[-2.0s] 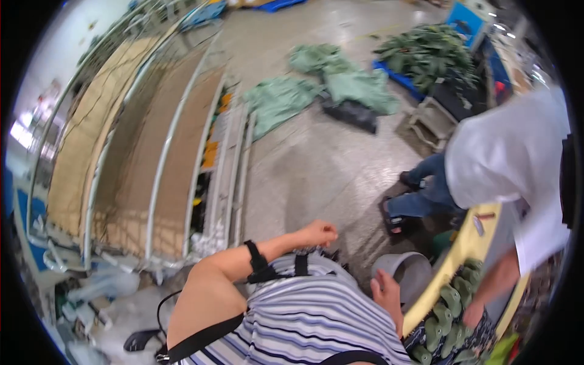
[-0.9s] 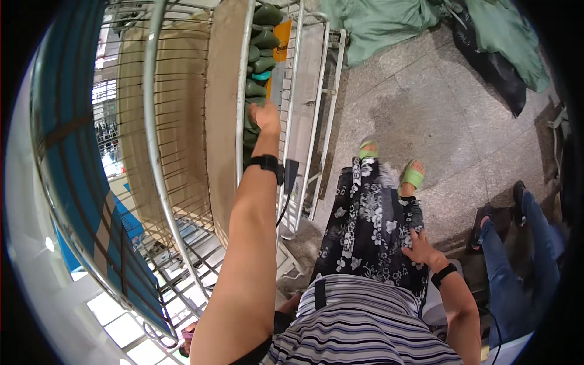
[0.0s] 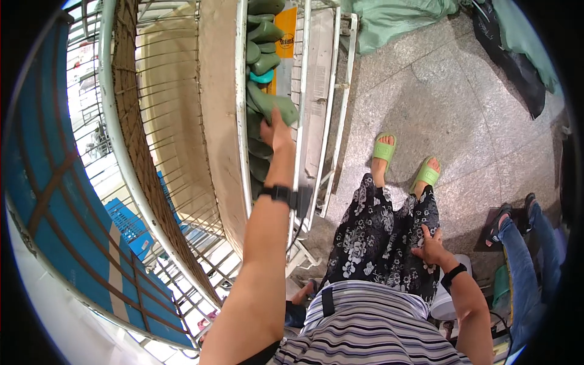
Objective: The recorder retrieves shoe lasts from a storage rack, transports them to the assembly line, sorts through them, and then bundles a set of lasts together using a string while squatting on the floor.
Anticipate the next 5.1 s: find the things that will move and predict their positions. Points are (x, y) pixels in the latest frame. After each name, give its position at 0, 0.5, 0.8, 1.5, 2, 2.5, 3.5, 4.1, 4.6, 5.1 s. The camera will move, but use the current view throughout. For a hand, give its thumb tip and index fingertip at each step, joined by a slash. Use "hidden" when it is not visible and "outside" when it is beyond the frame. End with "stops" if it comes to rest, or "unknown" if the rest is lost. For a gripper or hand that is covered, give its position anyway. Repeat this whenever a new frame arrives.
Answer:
green shoe last: (273, 106) (330, 205) (337, 236) (353, 229) (358, 238) (354, 239) (369, 219) (349, 245) (350, 240) (346, 229)
green shoe last: hidden hidden hidden hidden hidden hidden (407, 142) (283, 114) (288, 123) (288, 123)
left hand: (273, 108)/(271, 112) (311, 223)/(321, 216) (316, 252)/(325, 244) (332, 245)/(342, 238) (336, 248)/(344, 244) (334, 246)/(342, 242) (349, 228)/(358, 227) (330, 251)/(338, 253) (333, 246)/(341, 247) (328, 240)/(335, 237)
right hand: (415, 254)/(426, 225) (321, 125)/(315, 111) (254, 115)/(251, 106) (262, 86)/(262, 85) (278, 66)/(277, 54) (265, 63)/(261, 59) (428, 160)/(426, 132) (297, 127)/(304, 112) (249, 70)/(247, 59) (272, 83)/(279, 66)

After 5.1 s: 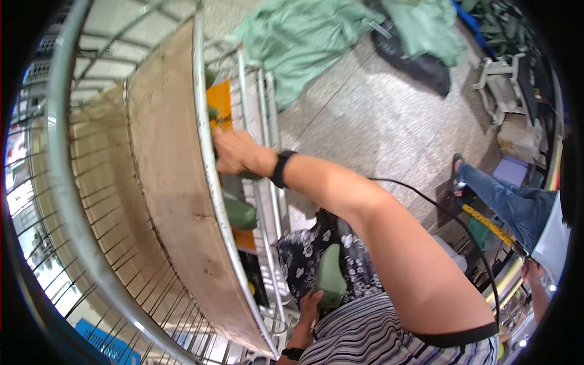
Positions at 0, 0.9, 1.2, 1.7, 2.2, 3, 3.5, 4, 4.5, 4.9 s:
green shoe last: (330, 276) (450, 238) (434, 249) (439, 288) (437, 341) (444, 360) outside (437, 364) outside outside
green shoe last: (248, 172) (512, 278) (471, 293) (449, 332) outside outside outside outside outside outside
left hand: (319, 292)/(322, 287) (427, 229)/(421, 229) (417, 235)/(409, 238) (434, 273)/(423, 272) (441, 330)/(432, 325) (451, 352)/(444, 346) (449, 359)/(442, 357) (443, 362)/(437, 361) (443, 361)/(448, 357) (476, 329)/(485, 325)
right hand: (221, 169)/(223, 148) (522, 276)/(522, 250) (473, 291)/(479, 270) (450, 332)/(461, 318) (417, 364)/(423, 358) outside outside outside outside outside

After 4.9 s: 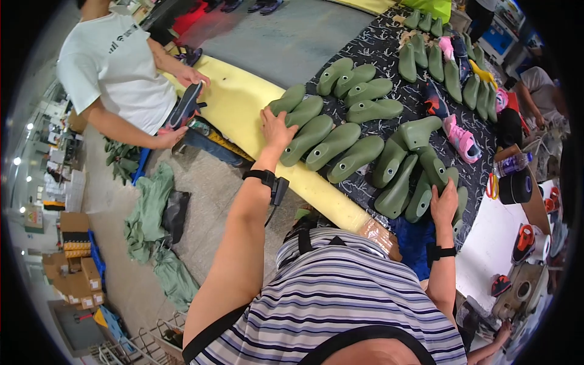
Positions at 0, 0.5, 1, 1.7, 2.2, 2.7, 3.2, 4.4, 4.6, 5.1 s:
green shoe last: (287, 100) (258, 90) (229, 85) stops
green shoe last: (303, 111) (270, 99) (242, 89) stops
green shoe last: (307, 139) (307, 139) (307, 139) (320, 126) (320, 124) (319, 125) (320, 128) (252, 97) stops
green shoe last: (333, 145) (333, 145) (333, 145) (341, 142) (342, 139) (340, 141) (341, 143) (271, 99) (266, 103) (266, 103)
green shoe last: (356, 158) (356, 158) (356, 158) (356, 158) (356, 158) (356, 158) (356, 158) (356, 158) (363, 154) (318, 133)
left hand: (296, 126)/(284, 112) (265, 111)/(249, 108) (287, 132)/(275, 125) (343, 154)/(326, 146) (339, 152)/(329, 143) (335, 153)/(326, 144) (338, 158)/(327, 145) (282, 114)/(265, 102) (351, 175)/(350, 152) (309, 151)/(304, 135)
right hand: (437, 188)/(450, 176) (441, 192)/(455, 184) (442, 186)/(455, 179) (436, 185)/(450, 180) (450, 169)/(460, 159) (425, 155)/(439, 145) (431, 155)/(442, 149) (431, 160)/(438, 152) stops

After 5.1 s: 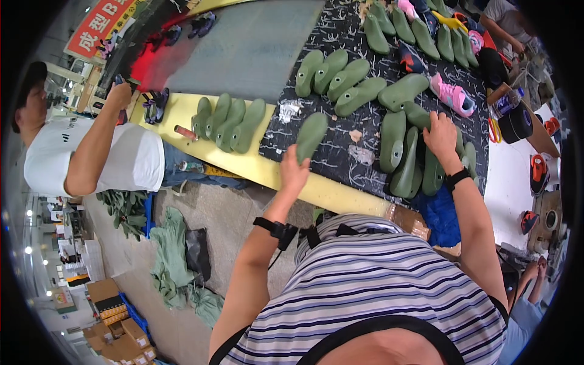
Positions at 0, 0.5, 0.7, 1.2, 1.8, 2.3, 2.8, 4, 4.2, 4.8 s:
green shoe last: (419, 116) (419, 116) (419, 116) (419, 116) (416, 114) (416, 113) (419, 113) (435, 152) stops
green shoe last: (310, 137) (270, 111) (268, 119) stops
green shoe last: (393, 141) (393, 141) (393, 141) (392, 129) (308, 132) (296, 142) stops
green shoe last: (405, 165) (405, 165) (405, 165) (405, 165) (405, 165) (406, 144) (387, 136) (328, 132) (333, 132) (323, 144)
green shoe last: (433, 172) (433, 172) (433, 172) (433, 172) (433, 172) (433, 172) hidden (405, 153) (405, 156) (401, 162)
left hand: (307, 158)/(296, 143) (287, 113)/(274, 100) (343, 99)/(333, 86) (408, 167)/(411, 150) (313, 164)/(317, 153) (416, 193)/(417, 168) (389, 162)/(377, 136) (324, 155)/(314, 137) (336, 154)/(331, 133) (366, 172)/(366, 156)
right hand: (429, 127)/(434, 118) (429, 129)/(435, 117) (428, 128)/(434, 116) (429, 128)/(434, 119) (431, 127)/(431, 118) (430, 124)/(431, 112) (429, 121)/(428, 101) (399, 160)/(411, 153) (400, 162)/(408, 157) (408, 169)/(412, 165)

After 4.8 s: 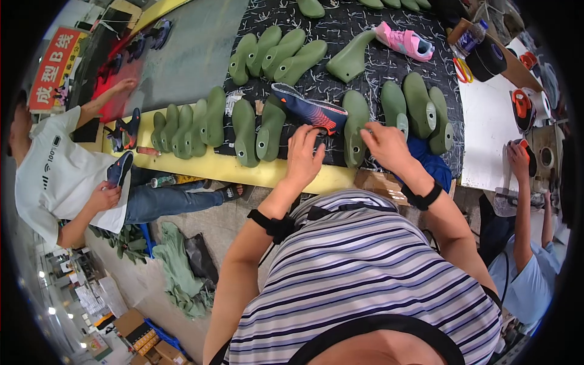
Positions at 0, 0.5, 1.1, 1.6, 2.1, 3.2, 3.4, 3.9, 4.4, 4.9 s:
green shoe last: (394, 107) (394, 105) (392, 107) (391, 107) (389, 106) (390, 107) (392, 107) (387, 103) (377, 114) (365, 122)
green shoe last: (356, 126) (356, 117) (358, 124) (358, 124) (355, 131) (355, 131) (355, 131) (359, 119) (331, 118) (330, 119)
navy and orange sneaker: (310, 109) (310, 109) (310, 109) (310, 109) (308, 108) (299, 100) (304, 108) (296, 115) stops
left hand: (321, 145)/(316, 128) (365, 155)/(360, 125) (359, 164)/(359, 132) (357, 154)/(350, 127) (317, 97)/(303, 111) (305, 121)/(293, 102) (335, 127)/(323, 102) (358, 151)/(362, 128) (332, 149)/(331, 126) (331, 148)/(332, 126)
right hand: (365, 132)/(371, 125) (388, 118)/(385, 108) (392, 123)/(385, 113) (390, 122)/(384, 113) (386, 120)/(382, 111) (387, 122)/(383, 112) (386, 123)/(382, 113) (381, 119)/(377, 109) (373, 105)/(377, 94) (363, 109)/(359, 105)

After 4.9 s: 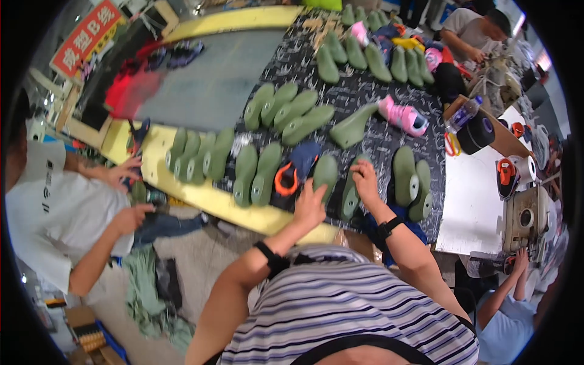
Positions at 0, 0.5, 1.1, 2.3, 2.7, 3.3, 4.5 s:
green shoe last: (351, 127) (351, 127) (351, 127) (336, 122) (326, 121) (324, 138) (324, 138)
green shoe last: (354, 186) (344, 190) (345, 188) (344, 195) (344, 195) (344, 195) (377, 177)
left hand: (319, 204)/(324, 186) (321, 203)/(325, 183) (318, 202)/(321, 183) (320, 198)/(322, 179) (322, 199)/(326, 180) (323, 197)/(326, 179) (317, 199)/(306, 176)
right hand: (354, 175)/(351, 170) (330, 192)/(330, 180) (333, 197)/(327, 187) (328, 127)/(345, 122) (322, 127)/(338, 120) (322, 141)/(321, 134) (372, 178)/(368, 170)

